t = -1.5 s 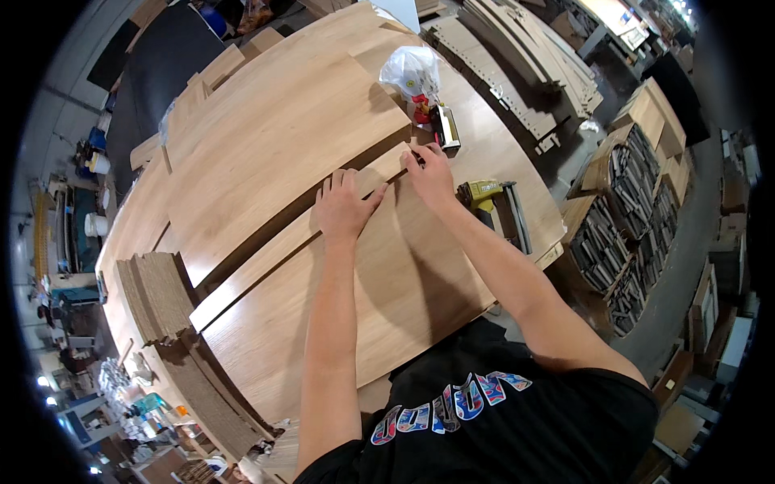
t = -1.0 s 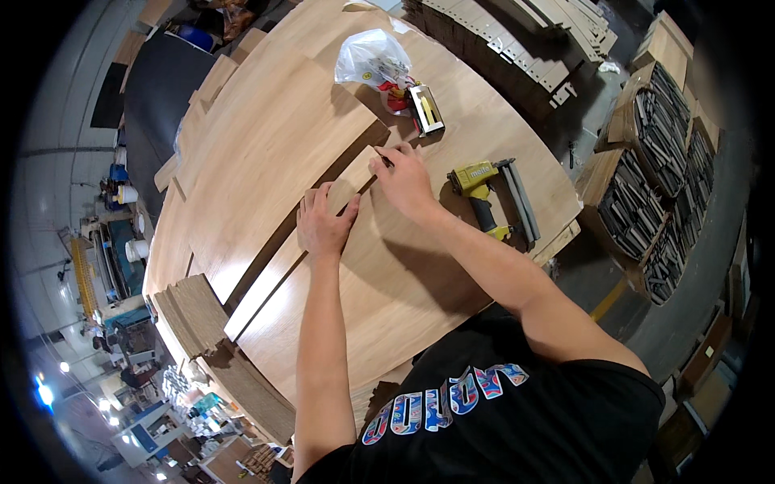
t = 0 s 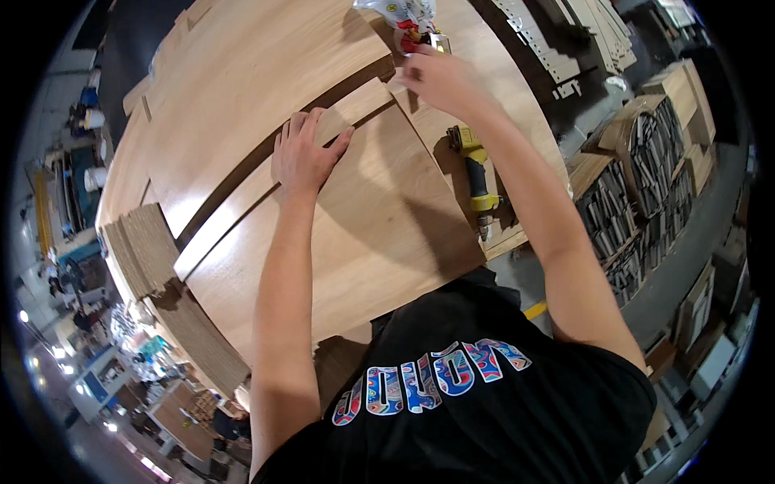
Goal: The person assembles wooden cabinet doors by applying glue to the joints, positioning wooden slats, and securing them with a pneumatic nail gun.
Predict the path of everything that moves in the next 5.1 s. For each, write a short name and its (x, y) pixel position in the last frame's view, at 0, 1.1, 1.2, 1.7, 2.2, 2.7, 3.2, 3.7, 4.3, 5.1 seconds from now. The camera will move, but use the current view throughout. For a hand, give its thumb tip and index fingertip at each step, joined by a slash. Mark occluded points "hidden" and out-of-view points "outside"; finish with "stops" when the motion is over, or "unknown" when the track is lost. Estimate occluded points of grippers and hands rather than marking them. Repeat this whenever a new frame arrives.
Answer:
yellow pneumatic nail gun: (473, 163) (437, 96) (406, 91) (376, 97) (364, 99) (353, 100) (328, 120) (334, 123) (299, 145) (264, 172)
left hand: (348, 131)/(321, 113) (354, 130)/(325, 110) (353, 130)/(324, 109) (356, 128)/(328, 111) (355, 127)/(327, 111) (356, 130)/(327, 112) (357, 129)/(333, 114) (279, 183)/(261, 166) (271, 193)/(250, 177) (273, 190)/(252, 176)
right hand: (401, 80)/(414, 74) (457, 122)/(449, 104) (431, 116)/(422, 101) (413, 117)/(407, 105) (406, 116)/(401, 105) (401, 116)/(400, 106) (375, 137)/(377, 128) (377, 141)/(376, 128) (345, 161)/(345, 145) (316, 184)/(314, 169)

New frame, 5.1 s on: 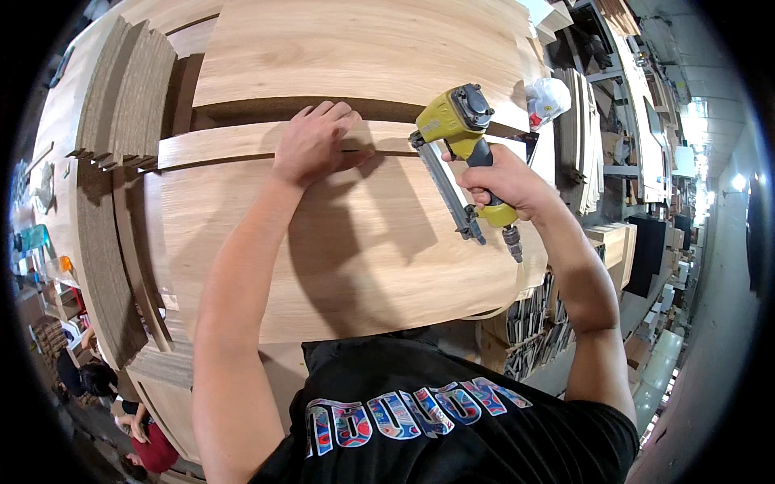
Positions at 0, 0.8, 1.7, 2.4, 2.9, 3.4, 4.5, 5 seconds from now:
yellow pneumatic nail gun: (463, 144) (413, 144) (369, 134) (317, 126) (282, 119) (250, 119) (204, 121) (415, 231)
long wooden slat: (369, 136) (377, 145) (384, 141) (414, 138) (407, 126) (412, 118) (413, 121) (362, 123)
left hand: (368, 152)/(356, 121) (340, 158)/(343, 128) (236, 161)/(230, 126) (243, 163)/(233, 126) (220, 163)/(206, 128) (210, 173)/(201, 132) (210, 162)/(190, 129) (89, 217)/(82, 214)
right hand: (462, 184)/(450, 168) (412, 184)/(407, 171) (363, 180)/(361, 166) (318, 179)/(316, 169) (292, 175)/(297, 169) (265, 177)/(271, 164) (223, 160)/(237, 156) (403, 285)/(408, 247)

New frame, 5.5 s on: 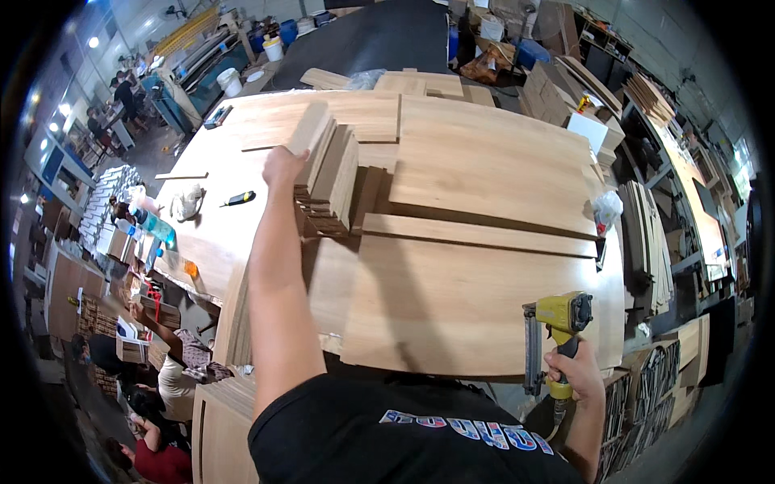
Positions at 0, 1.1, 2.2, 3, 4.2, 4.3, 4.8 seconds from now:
yellow pneumatic nail gun: (559, 335) (525, 345) (443, 288) (431, 277) (388, 226) (389, 228) (388, 253)
short wooden slat: (305, 133) (362, 278) (372, 276) stops
left hand: (310, 155)/(285, 156) (373, 281)/(347, 262) (385, 284)/(359, 262) stops
right hand: (546, 357)/(555, 351) (511, 365)/(512, 343) (430, 311)/(434, 297) (421, 297)/(427, 295) (389, 248)/(394, 247) (391, 250)/(396, 249) (387, 278)/(392, 271)

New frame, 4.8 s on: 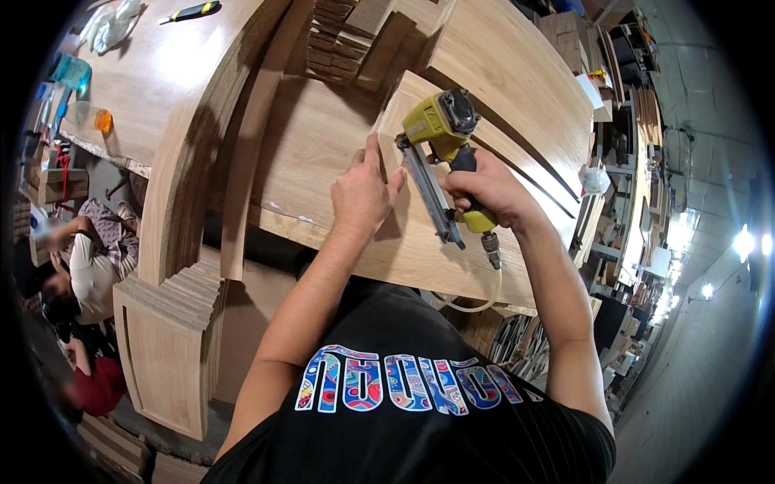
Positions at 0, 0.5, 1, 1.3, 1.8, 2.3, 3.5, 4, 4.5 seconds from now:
yellow pneumatic nail gun: (446, 149) (446, 146) (442, 171) (434, 190) (431, 189) (419, 243) (473, 246) (479, 292) (503, 345)
short wooden slat: (386, 154) (386, 154) (376, 171) (377, 174) (375, 174) (379, 171) stops
short wooden slat: outside outside outside outside outside outside outside outside (490, 149)
left hand: (401, 173)/(370, 134) (397, 179)/(365, 139) (368, 251)/(335, 225) (368, 250)/(337, 225) (368, 248)/(338, 223) (370, 246)/(339, 223) (372, 194)/(335, 158) outside (480, 172)/(461, 149)
right hand: (440, 184)/(438, 171) (442, 178)/(446, 177) (437, 202)/(450, 208) (434, 224)/(434, 218) (432, 230)/(425, 215) (423, 276)/(411, 258) (462, 273)/(462, 265) (463, 310)/(468, 297) (490, 358)/(495, 343)

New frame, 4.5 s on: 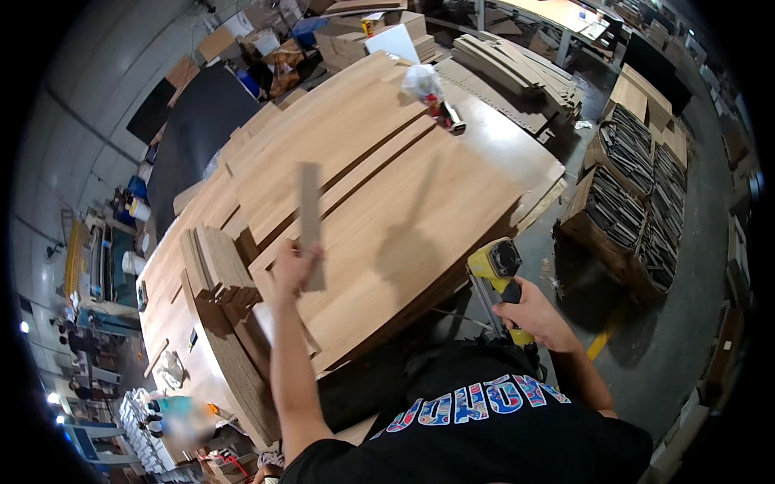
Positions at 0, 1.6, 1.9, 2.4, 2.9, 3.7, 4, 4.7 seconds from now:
yellow pneumatic nail gun: (499, 283) (547, 118) (541, 116) (528, 110) (468, 104) (449, 109) (448, 109) (465, 120)
short wooden slat: (310, 226) (461, 165) (463, 164) (465, 161) stops
left hand: (321, 243)/(306, 247) (466, 167)/(442, 149) (466, 165)/(444, 148) (468, 162)/(446, 145) (471, 159)/(449, 139) (480, 158)/(450, 138) (479, 159)/(450, 139) (476, 161)/(459, 154)
right hand: (496, 308)/(494, 289) (551, 133)/(548, 129) (546, 131)/(538, 126) (534, 122)/(530, 121) (480, 114)/(475, 117) (462, 118)/(457, 122) (462, 118)/(459, 122) (484, 127)/(475, 130)

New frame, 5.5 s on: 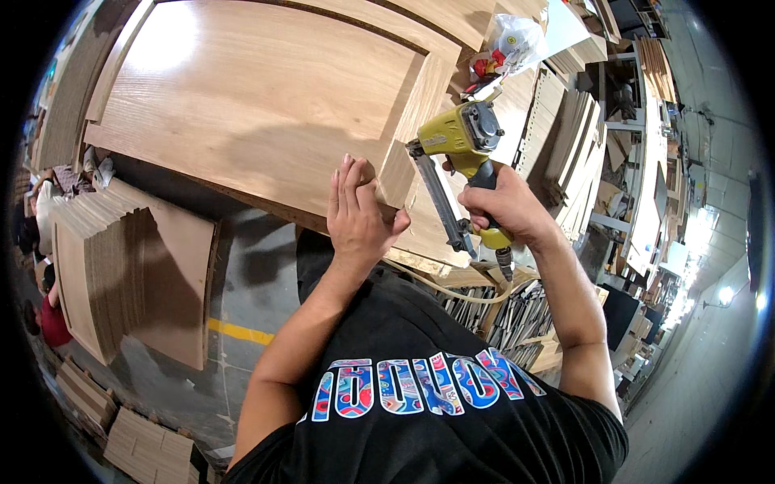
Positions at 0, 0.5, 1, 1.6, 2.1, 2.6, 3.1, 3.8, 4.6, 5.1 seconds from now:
yellow pneumatic nail gun: (465, 163) (464, 159) (450, 210) (483, 211) (432, 245) (267, 229) (228, 204) (443, 296) (410, 232) (413, 231)
long wooden slat: hidden hidden hidden hidden (84, 82) (99, 71) hidden (257, 163) (246, 180) (248, 177)
left hand: (401, 204)/(373, 183) (400, 207)/(374, 185) (408, 208)/(376, 190) (392, 216)/(370, 178) (92, 77)/(84, 79) (97, 97)/(91, 103) (60, 124)/(50, 115) (141, 156)/(149, 121) (293, 204)/(314, 168) (295, 205)/(316, 168)
right hand: (461, 196)/(452, 175) (459, 195)/(453, 178) (450, 241)/(445, 224) (474, 238)/(476, 232) (419, 256)/(427, 236) (251, 251)/(269, 251) (219, 228)/(226, 236) (422, 286)/(434, 282) (385, 231)/(405, 223) (387, 232)/(407, 221)

